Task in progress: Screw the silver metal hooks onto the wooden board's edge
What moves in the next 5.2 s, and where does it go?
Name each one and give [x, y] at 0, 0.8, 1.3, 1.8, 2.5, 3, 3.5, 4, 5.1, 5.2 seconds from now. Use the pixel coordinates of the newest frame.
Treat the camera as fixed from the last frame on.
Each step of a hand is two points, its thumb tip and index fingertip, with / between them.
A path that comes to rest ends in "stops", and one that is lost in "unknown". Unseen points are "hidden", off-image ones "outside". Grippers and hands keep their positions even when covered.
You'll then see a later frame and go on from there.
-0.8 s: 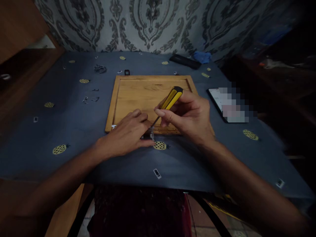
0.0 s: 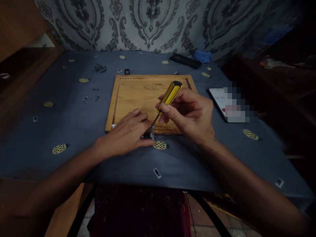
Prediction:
yellow and black screwdriver: [166, 101] [165, 104] [164, 106] [171, 102] [166, 106] [160, 104] [158, 100] [165, 102] [160, 108] [160, 108]
right hand: [156, 107]/[161, 106] [155, 112]/[159, 106] [154, 114]/[159, 107] [161, 108]/[168, 105] [153, 118]/[168, 109] [151, 115]/[157, 107] [150, 106]/[161, 103] [153, 110]/[165, 106] [152, 122]/[152, 111] [152, 122]/[155, 112]

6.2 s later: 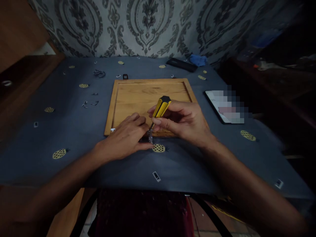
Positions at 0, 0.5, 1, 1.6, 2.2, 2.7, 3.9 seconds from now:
yellow and black screwdriver: [159, 113] [161, 111] [161, 111] [159, 111] [161, 112] [161, 111] [165, 109]
right hand: [150, 126]/[151, 121] [146, 125]/[159, 119] [152, 119]/[149, 113] [152, 121]/[151, 113] [150, 125]/[159, 115] [151, 121]/[162, 115] [153, 114]/[172, 109]

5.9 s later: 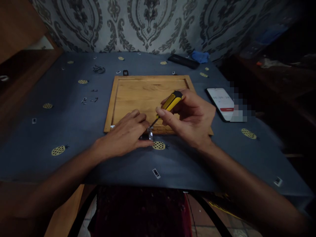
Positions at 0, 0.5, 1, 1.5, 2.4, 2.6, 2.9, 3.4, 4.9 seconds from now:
yellow and black screwdriver: [166, 108] [164, 108] [166, 108] [172, 105] [165, 110] [163, 110] [166, 109] [165, 108] [165, 111]
right hand: [150, 115]/[165, 113] [153, 116]/[155, 107] [149, 119]/[163, 113] [155, 110]/[172, 112] [152, 120]/[157, 111] [155, 118]/[154, 113] [151, 118]/[164, 115] [155, 114]/[152, 104] [148, 118]/[169, 119]

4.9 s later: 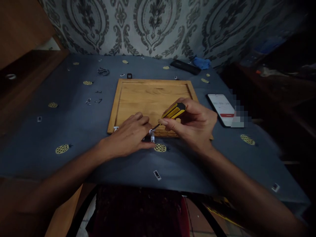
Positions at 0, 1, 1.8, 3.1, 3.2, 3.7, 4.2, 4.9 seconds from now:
yellow and black screwdriver: [169, 115] [173, 111] [167, 112] [171, 112] [170, 112] [167, 113] [169, 113] [175, 113]
right hand: [153, 121]/[172, 122] [157, 115]/[174, 118] [158, 117]/[158, 111] [160, 114]/[164, 115] [158, 117]/[163, 114] [159, 122]/[163, 119] [155, 117]/[169, 119] [166, 117]/[164, 116]

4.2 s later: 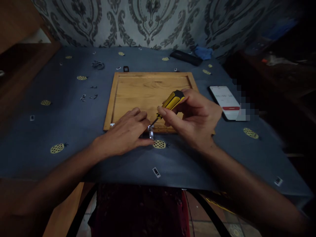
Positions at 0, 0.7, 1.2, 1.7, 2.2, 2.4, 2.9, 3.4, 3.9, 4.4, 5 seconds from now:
yellow and black screwdriver: [167, 107] [175, 107] [169, 107] [167, 108] [167, 109] [167, 109] [168, 109] [175, 106] [172, 107] [169, 108] [158, 118]
right hand: [152, 112]/[168, 114] [164, 112]/[162, 110] [160, 111]/[160, 114] [154, 116]/[157, 111] [151, 120]/[162, 119] [151, 118]/[162, 118] [152, 116]/[163, 118] [164, 108]/[161, 108] [159, 112]/[160, 111] [155, 111]/[161, 114] [167, 76]/[169, 115]

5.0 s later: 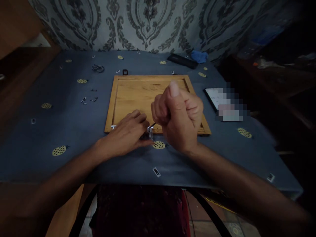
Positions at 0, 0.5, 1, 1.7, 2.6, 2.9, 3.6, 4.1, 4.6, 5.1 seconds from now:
yellow and black screwdriver: [158, 120] [157, 121] [178, 118] [175, 107] [178, 114] [178, 113] [163, 113] [162, 109] [158, 119] [167, 114]
right hand: [165, 84]/[168, 118] [169, 76]/[170, 113] unknown

